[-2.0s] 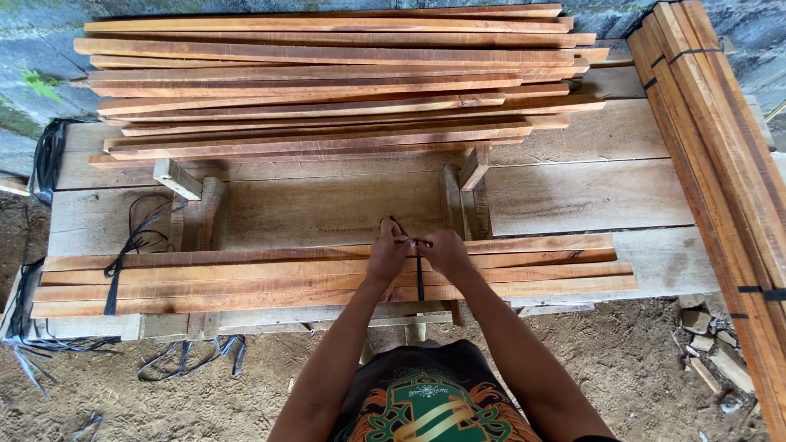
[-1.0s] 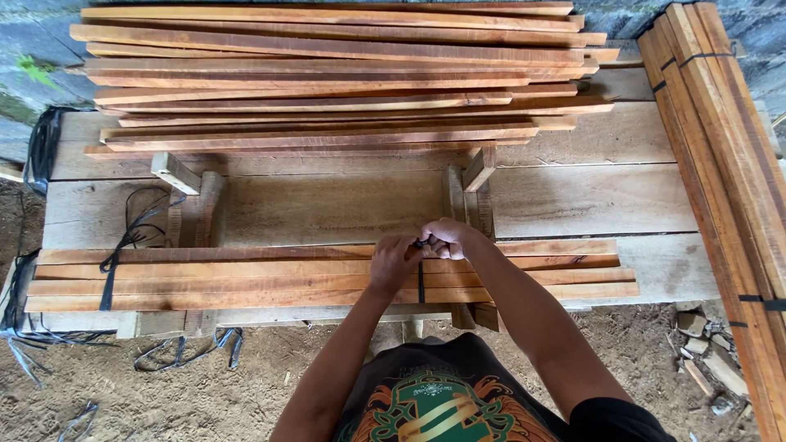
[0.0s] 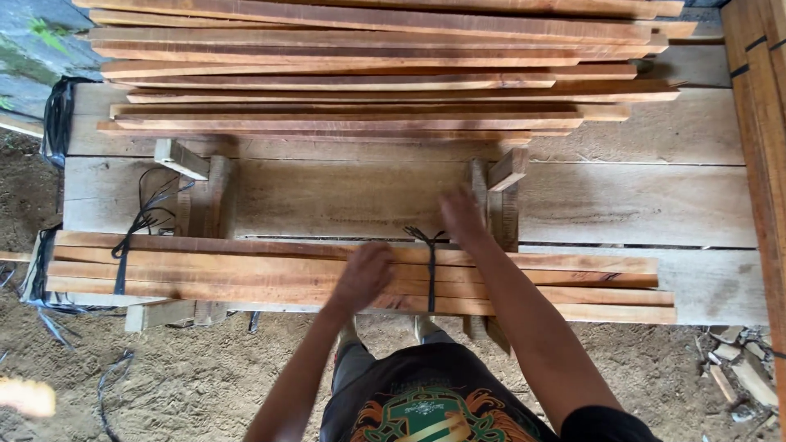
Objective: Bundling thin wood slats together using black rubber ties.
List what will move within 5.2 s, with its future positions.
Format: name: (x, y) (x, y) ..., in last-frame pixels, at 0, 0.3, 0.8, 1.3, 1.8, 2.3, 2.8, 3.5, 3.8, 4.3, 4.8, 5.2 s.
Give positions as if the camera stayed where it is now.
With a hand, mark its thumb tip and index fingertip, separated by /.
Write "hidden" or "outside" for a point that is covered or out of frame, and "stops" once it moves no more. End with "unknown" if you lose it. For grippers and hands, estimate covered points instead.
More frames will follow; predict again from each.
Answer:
tied bundle of wood slats: (356, 277) (361, 266) (333, 272) (339, 252) (344, 234) (342, 206) (341, 204) (336, 241) (341, 234) (338, 234) (342, 230) (331, 250)
left hand: (395, 268)/(395, 262) (262, 265)/(252, 237) (231, 286)/(253, 250) (237, 251)/(255, 229) (256, 239)/(239, 216) (268, 209)/(252, 184) (268, 213)/(251, 186) (263, 236)/(254, 203) (266, 218)/(258, 188) (323, 255)/(305, 208) (298, 242)/(325, 212) (284, 255)/(294, 227)
right hand: (445, 210)/(446, 207) (433, 238)/(444, 218) (436, 294)/(425, 259) (442, 274)/(435, 235) (437, 255)/(460, 230) (432, 215)/(445, 187) (430, 220)/(443, 195) (417, 246)/(436, 216) (411, 225)/(430, 196) (375, 252)/(399, 211) (417, 251)/(400, 210) (404, 268)/(401, 236)

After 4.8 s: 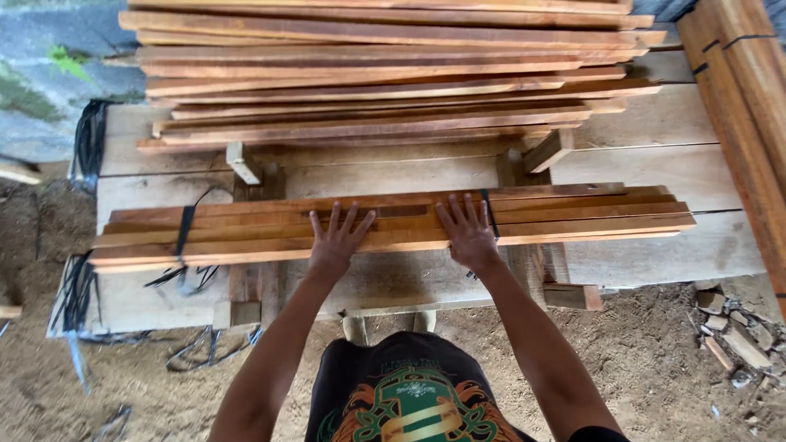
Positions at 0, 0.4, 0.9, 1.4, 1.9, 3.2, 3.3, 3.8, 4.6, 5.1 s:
tied bundle of wood slats: (393, 226) (391, 243) (393, 231) (396, 206) (389, 204) (398, 227) (397, 222) (391, 209) (397, 216) (426, 219)
left hand: (342, 249)/(372, 214) (336, 260)/(342, 232) (337, 254)/(331, 230) (334, 227)/(328, 203) (337, 222)/(331, 197) (345, 230)/(332, 203) (342, 231)/(330, 204) (340, 214)/(330, 186) (341, 229)/(336, 219) (357, 233)/(360, 240)
right hand: (455, 243)/(438, 205) (457, 253)/(447, 225) (439, 246)/(456, 223) (450, 230)/(459, 190) (436, 215)/(451, 189) (425, 221)/(437, 189) (424, 223)/(437, 190) (423, 204)/(434, 177) (426, 205)/(437, 183) (413, 199)/(437, 196)

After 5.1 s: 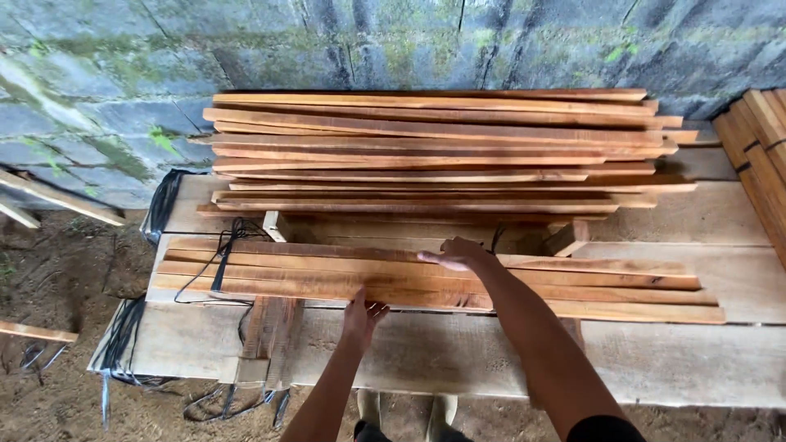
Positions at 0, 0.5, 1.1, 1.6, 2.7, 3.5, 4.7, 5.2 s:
tied bundle of wood slats: (430, 280) (467, 271) (502, 287) (688, 315) outside outside outside outside
loose black rubber tie: (190, 282) (190, 282) (190, 282) (190, 282) (190, 282) (190, 282) (190, 282) outside
left hand: (362, 285)/(366, 293) (380, 280)/(385, 290) (493, 306)/(475, 283) (754, 327)/(688, 297) outside outside outside outside
right hand: (416, 258)/(444, 259) (462, 278)/(499, 249) (621, 365)/(666, 357) outside outside outside outside outside

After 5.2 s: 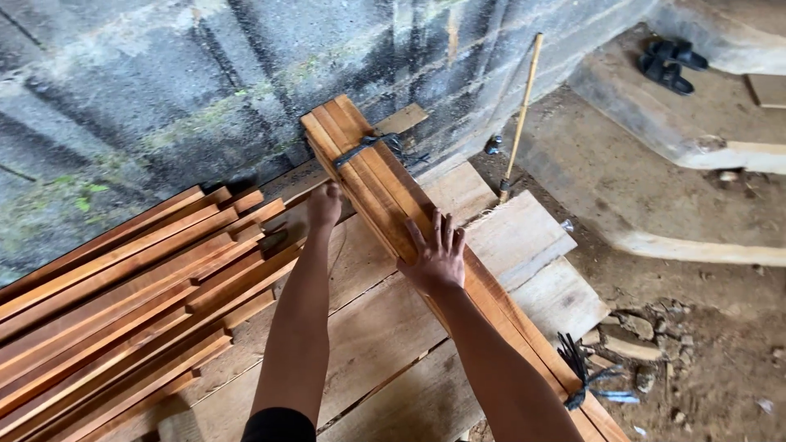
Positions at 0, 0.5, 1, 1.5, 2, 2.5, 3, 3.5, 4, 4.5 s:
tied bundle of wood slats: (448, 270) (231, 280) stops
loose black rubber tie: (332, 196) (329, 274) outside outside outside outside outside outside outside outside
left hand: (335, 185)/(333, 190) (331, 214)/(340, 214) outside outside outside outside outside outside outside outside
right hand: (398, 265)/(409, 216) (385, 249)/(396, 225) outside outside outside outside outside outside outside outside

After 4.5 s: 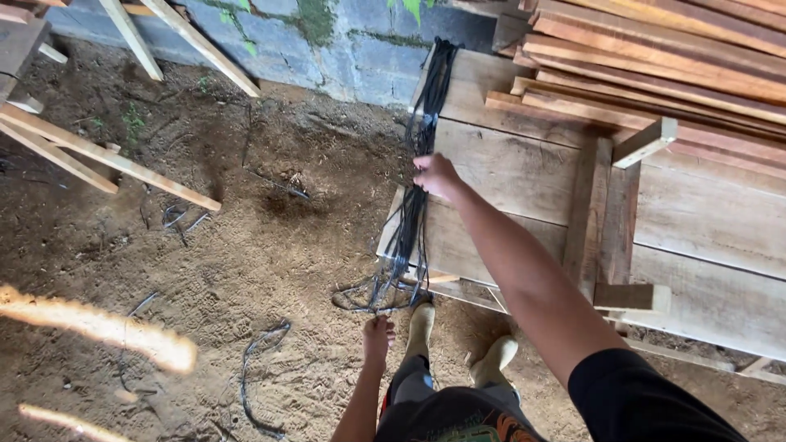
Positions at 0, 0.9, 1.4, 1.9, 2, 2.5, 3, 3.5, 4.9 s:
wooden U-shaped bundling jig: (610, 221) (610, 221) (610, 221) (610, 221) (610, 221) (587, 232) (581, 231) (587, 226) (569, 214)
left hand: (384, 315)/(385, 314) (404, 256)/(397, 242) (541, 244)/(522, 229) (781, 262)/(731, 227) (720, 243)/(671, 202) (630, 232)/(611, 193) (622, 227)/(606, 191) (630, 222)/(611, 185) (597, 253)/(580, 194)
right hand: (416, 180)/(411, 167) (476, 248)/(470, 234) (700, 274)/(702, 247) outside outside outside outside outside outside

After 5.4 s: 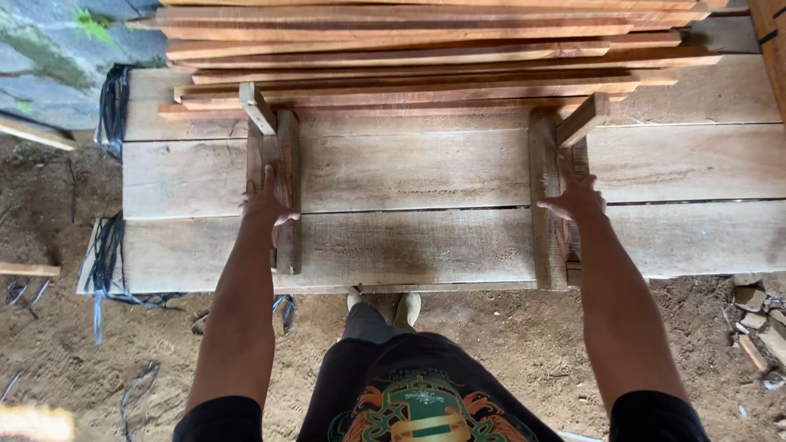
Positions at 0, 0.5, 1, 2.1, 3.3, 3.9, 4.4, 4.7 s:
wooden U-shaped bundling jig: (273, 190) (373, 191) (392, 196) (398, 203) (421, 187) (548, 208) (558, 193) (562, 185)
wooden U-shaped bundling jig: (561, 196) (517, 203) (519, 206) (333, 150) (348, 184) (308, 200) (301, 198) (299, 190)
left hand: (307, 214)/(269, 166) (393, 220)/(367, 168) (424, 228)/(393, 167) (348, 171)/(314, 132) (374, 210)/(349, 157) (339, 219)/(310, 168) (326, 184)/(297, 168) (324, 181)/(296, 165)
right hand: (530, 202)/(562, 155) (487, 208)/(513, 157) (487, 204)/(518, 155) (293, 153)/(323, 73) (399, 202)/(429, 146) (513, 206)/(563, 164) (530, 184)/(568, 145) (535, 177)/(574, 136)

